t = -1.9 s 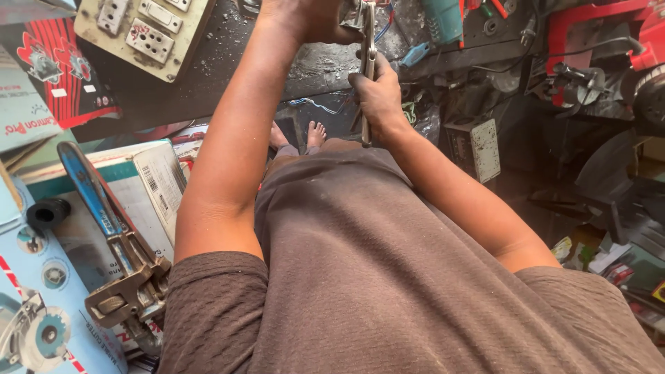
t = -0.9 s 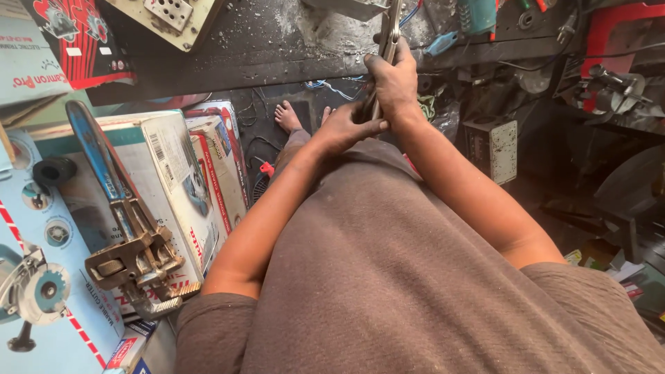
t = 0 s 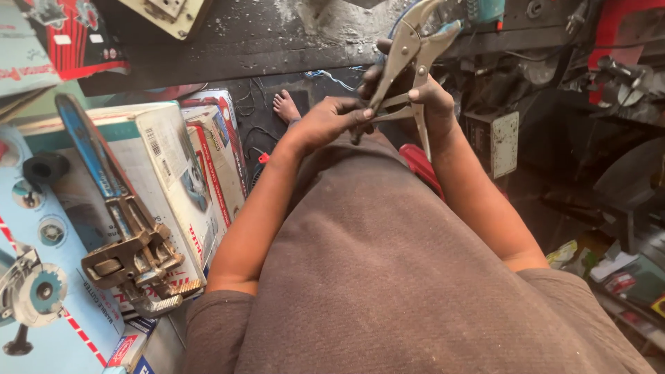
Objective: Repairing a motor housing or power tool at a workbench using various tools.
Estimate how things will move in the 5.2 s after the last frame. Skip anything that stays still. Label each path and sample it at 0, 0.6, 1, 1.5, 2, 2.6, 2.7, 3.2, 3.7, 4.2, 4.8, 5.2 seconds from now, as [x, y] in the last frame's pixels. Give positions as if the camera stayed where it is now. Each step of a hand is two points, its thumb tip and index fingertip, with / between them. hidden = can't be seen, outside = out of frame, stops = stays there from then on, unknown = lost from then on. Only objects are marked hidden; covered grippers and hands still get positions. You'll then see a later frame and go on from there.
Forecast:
silver locking pliers: [408, 60] [406, 68] [389, 73] [384, 43] [382, 30] [384, 38] [386, 40] [400, 50] [410, 74] [388, 70] stops
left hand: [371, 114]/[372, 118] [396, 113]/[381, 90] [387, 101]/[392, 93] [415, 79]/[422, 27] [409, 54]/[407, 9] [408, 59]/[410, 18] [410, 57]/[412, 18] [418, 65]/[421, 41] [420, 88]/[421, 61] [413, 73]/[398, 60] [406, 63]/[397, 57] [408, 64]/[401, 61]
right hand: [408, 92]/[380, 42] [417, 65]/[392, 49] [398, 75]/[368, 71] [404, 133]/[380, 129] [383, 134]/[369, 133] [378, 150]/[366, 143] [378, 150]/[363, 147] [381, 155]/[374, 137] [410, 144]/[372, 104] [382, 118]/[373, 96] [381, 109]/[369, 89] [378, 107]/[367, 92]

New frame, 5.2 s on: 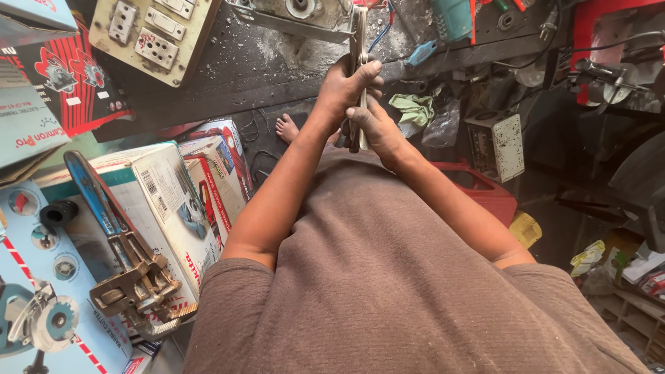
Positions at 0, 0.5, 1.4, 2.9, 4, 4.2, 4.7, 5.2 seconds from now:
left hand: [376, 63]/[374, 62] [379, 65]/[373, 64] [381, 67]/[372, 65] [339, 137]/[325, 130] [344, 134]/[344, 141] [347, 137]/[351, 144] [340, 141]/[347, 140] [332, 135]/[334, 131]
right hand: [351, 108]/[344, 95] [352, 108]/[344, 93] [348, 110]/[340, 108] [344, 105]/[334, 93] [342, 100]/[344, 99] [343, 97]/[338, 98] [350, 105]/[337, 95] [355, 114]/[334, 84]

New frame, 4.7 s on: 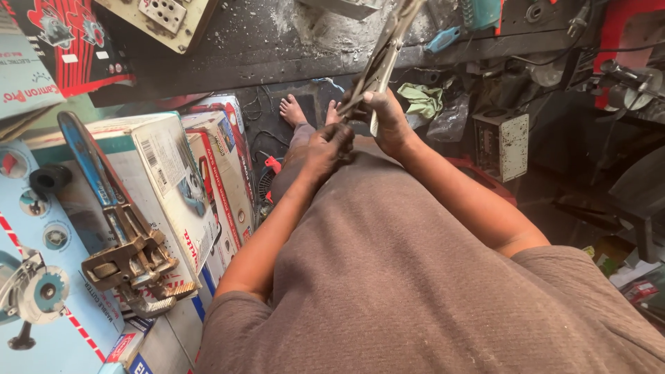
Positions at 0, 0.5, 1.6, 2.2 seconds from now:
left hand: [350, 133]/[356, 132] [343, 126]/[345, 121] [344, 126]/[352, 123] [354, 133]/[353, 129]

